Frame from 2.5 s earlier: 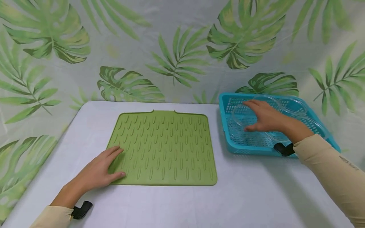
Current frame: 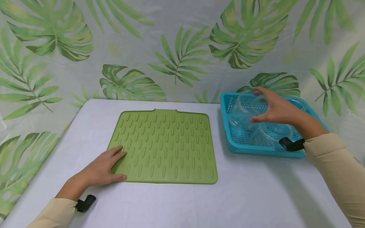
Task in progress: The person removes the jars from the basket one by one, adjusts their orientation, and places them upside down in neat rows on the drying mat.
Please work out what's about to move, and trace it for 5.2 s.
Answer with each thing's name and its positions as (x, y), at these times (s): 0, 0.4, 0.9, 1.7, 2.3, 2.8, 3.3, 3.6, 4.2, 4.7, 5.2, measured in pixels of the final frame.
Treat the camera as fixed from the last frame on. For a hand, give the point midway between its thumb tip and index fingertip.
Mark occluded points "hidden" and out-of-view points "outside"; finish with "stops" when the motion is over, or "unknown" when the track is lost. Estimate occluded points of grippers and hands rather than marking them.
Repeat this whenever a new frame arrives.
clear plastic jar: (245, 111) (251, 106) (260, 102) (251, 101) (234, 100) (217, 103) (197, 109) (187, 115) (170, 125) (169, 128) (170, 132)
right hand: (252, 103) (260, 98) (267, 92) (254, 94) (236, 96) (219, 102) (200, 108) (189, 113) (169, 126) (167, 129) (168, 133)

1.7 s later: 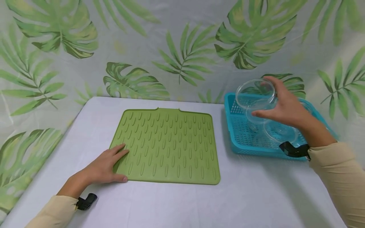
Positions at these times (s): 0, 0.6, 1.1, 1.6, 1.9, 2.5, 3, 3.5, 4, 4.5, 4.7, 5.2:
clear plastic jar: (256, 103) (239, 101) (222, 104) (202, 109) (191, 115) (174, 125) (172, 128) (173, 132) (173, 136) (175, 138) stops
right hand: (259, 95) (241, 97) (224, 103) (204, 108) (193, 113) (172, 126) (171, 129) (171, 133) (173, 137) (178, 139) (181, 140) (187, 141)

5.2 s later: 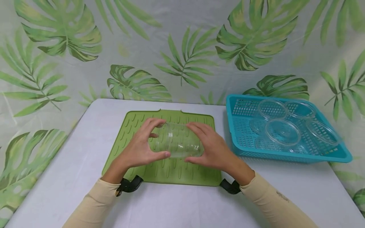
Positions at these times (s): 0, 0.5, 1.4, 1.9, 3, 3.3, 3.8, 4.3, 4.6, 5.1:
clear plastic jar: (179, 140) (181, 138) (182, 126) (184, 126) (188, 130) (190, 131) (195, 133) (192, 126) (187, 121) (177, 118)
left hand: (172, 137) (170, 134) (169, 121) (170, 121) (151, 148) (139, 157) (128, 162) stops
right hand: (188, 142) (193, 138) (203, 126) (206, 122) (208, 124) (210, 125) (211, 126) (206, 116) (199, 112) (188, 109)

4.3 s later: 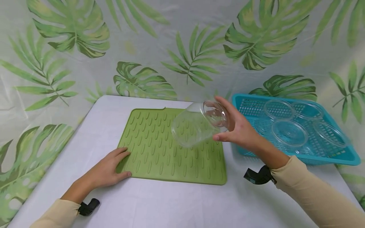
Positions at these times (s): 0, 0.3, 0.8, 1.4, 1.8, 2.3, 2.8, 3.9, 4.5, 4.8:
clear plastic jar: (199, 124) (194, 119) (183, 116) (176, 114) (170, 113) (163, 113) (154, 113) hidden (145, 113) (144, 113)
right hand: (213, 114) (206, 110) (195, 108) (184, 104) (177, 104) (169, 103) (160, 104) unknown

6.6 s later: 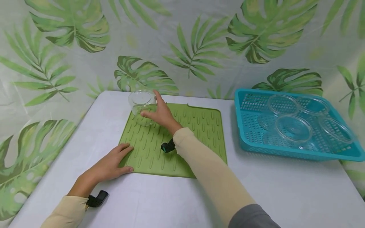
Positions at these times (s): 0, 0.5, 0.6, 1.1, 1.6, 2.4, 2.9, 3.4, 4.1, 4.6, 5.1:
right hand: (151, 101) (156, 94) (158, 93) (201, 104) (270, 104) (297, 113) (295, 121) (291, 125) stops

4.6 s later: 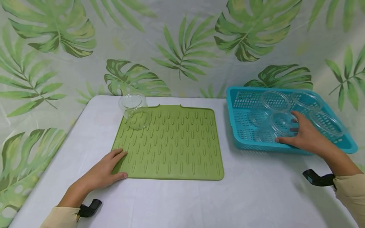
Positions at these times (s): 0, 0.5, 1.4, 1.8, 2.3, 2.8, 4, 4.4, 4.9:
clear plastic jar: (279, 127) (280, 127) (282, 125) (289, 121) (293, 119) (296, 115) (267, 99) (246, 100) (217, 105)
right hand: (284, 124) (285, 123) (290, 120) (296, 116) (301, 111) (302, 106) (272, 91) (250, 91) (219, 95)

